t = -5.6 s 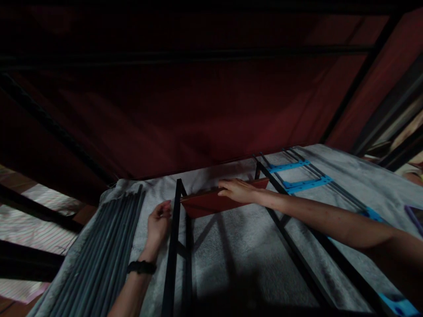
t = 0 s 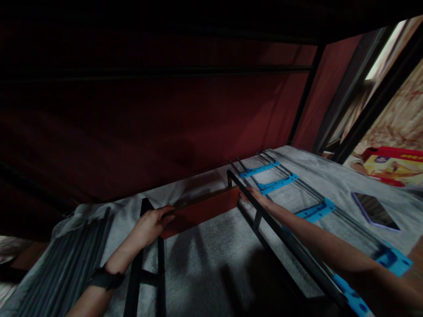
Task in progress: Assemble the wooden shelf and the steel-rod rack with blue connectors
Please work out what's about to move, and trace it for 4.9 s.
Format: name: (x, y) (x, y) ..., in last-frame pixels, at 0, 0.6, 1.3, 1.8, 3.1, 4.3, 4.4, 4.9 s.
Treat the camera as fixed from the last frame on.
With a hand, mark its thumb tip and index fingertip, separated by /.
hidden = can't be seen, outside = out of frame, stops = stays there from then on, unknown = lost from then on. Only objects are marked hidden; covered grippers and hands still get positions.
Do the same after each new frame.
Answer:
small metal screw: hidden hidden hidden (122, 262) (121, 241) (134, 222) stops
right hand: (239, 188)/(238, 193) (233, 193)/(228, 175) (231, 192)/(227, 187) (231, 194)/(229, 188) (231, 191)/(231, 183) (227, 190)/(225, 186) stops

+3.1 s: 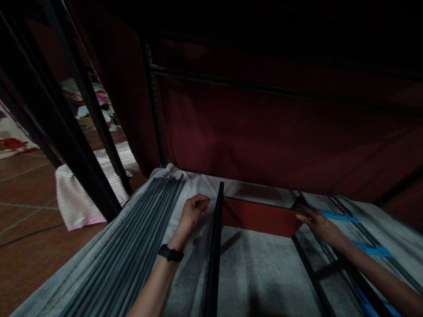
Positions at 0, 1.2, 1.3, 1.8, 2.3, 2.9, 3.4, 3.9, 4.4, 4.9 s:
small metal screw: (206, 202) (218, 193) (218, 193) (220, 193) (218, 194) stops
left hand: (209, 203)/(209, 203) (215, 198)/(227, 193) (216, 198)/(226, 193) (219, 198)/(227, 194) (219, 198)/(221, 196) (223, 198)/(220, 199) (223, 200)/(221, 190) (224, 197)/(217, 199) (223, 194)/(215, 199) unknown

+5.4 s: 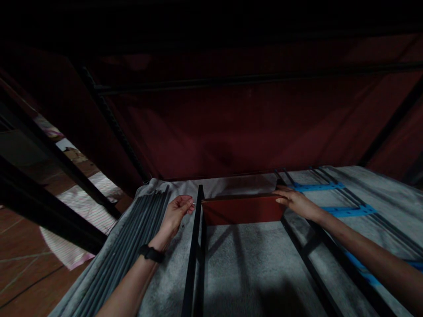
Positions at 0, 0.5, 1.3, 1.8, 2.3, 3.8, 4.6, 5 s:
reddish-brown wooden board: (243, 210) (243, 209) (242, 211) (242, 209) (242, 209) (229, 205) (230, 208) (233, 204)
small metal screw: (182, 226) (182, 226) (182, 226) (177, 220) (172, 212) (309, 192) stops
left hand: (196, 200)/(193, 202) (197, 203)/(196, 202) (186, 206)/(185, 202) (177, 228)/(179, 226) (175, 215)/(174, 208) (289, 195)/(291, 186) (291, 197)/(290, 186) (291, 196)/(285, 185)
right hand: (276, 199)/(270, 195) (274, 198)/(269, 193) (274, 199)/(269, 192) (282, 188)/(276, 183) (339, 206)/(324, 200) (303, 189)/(298, 191) (300, 190)/(299, 191) (297, 192)/(294, 191)

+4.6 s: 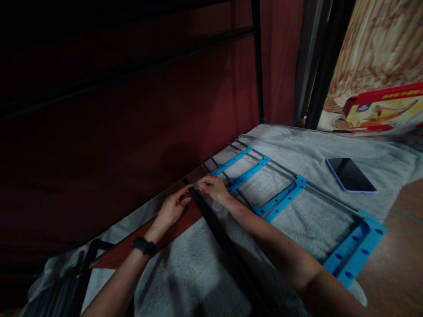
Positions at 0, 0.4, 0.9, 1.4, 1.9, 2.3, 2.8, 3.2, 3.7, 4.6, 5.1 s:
small metal screw: (197, 188) (198, 189) (199, 188) (199, 189) (200, 189) (197, 189) (194, 189) (193, 189) (193, 187) (191, 188) (189, 192)
left hand: (191, 198)/(193, 185) (192, 197)/(191, 185) (192, 197)/(188, 183) (195, 196)/(189, 192) (194, 197)/(191, 194) (193, 196)/(192, 194) (191, 196)/(194, 195) (190, 199)/(194, 195) (190, 197)/(193, 193) (188, 199)/(190, 192) (189, 199)/(194, 189)
right hand: (198, 186)/(199, 187) (201, 188)/(196, 189) (200, 186)/(196, 188) (201, 187)/(196, 188) (201, 187)/(197, 188) (199, 187)/(193, 189) (196, 187)/(195, 194) (195, 184)/(198, 195) (196, 185)/(201, 193) (193, 186)/(198, 194) (193, 190)/(193, 195)

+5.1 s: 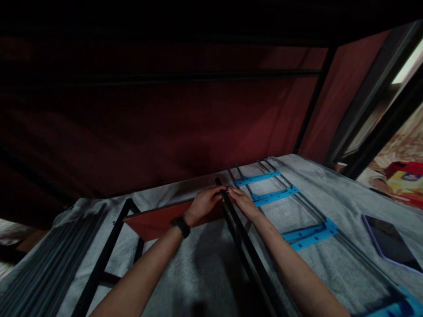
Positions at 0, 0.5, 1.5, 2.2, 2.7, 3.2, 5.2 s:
left hand: (221, 196)/(227, 189) (221, 196)/(227, 188) (221, 196)/(225, 187) (221, 196)/(225, 186) (221, 196)/(224, 186) (221, 196)/(224, 185) (113, 222)/(117, 228)

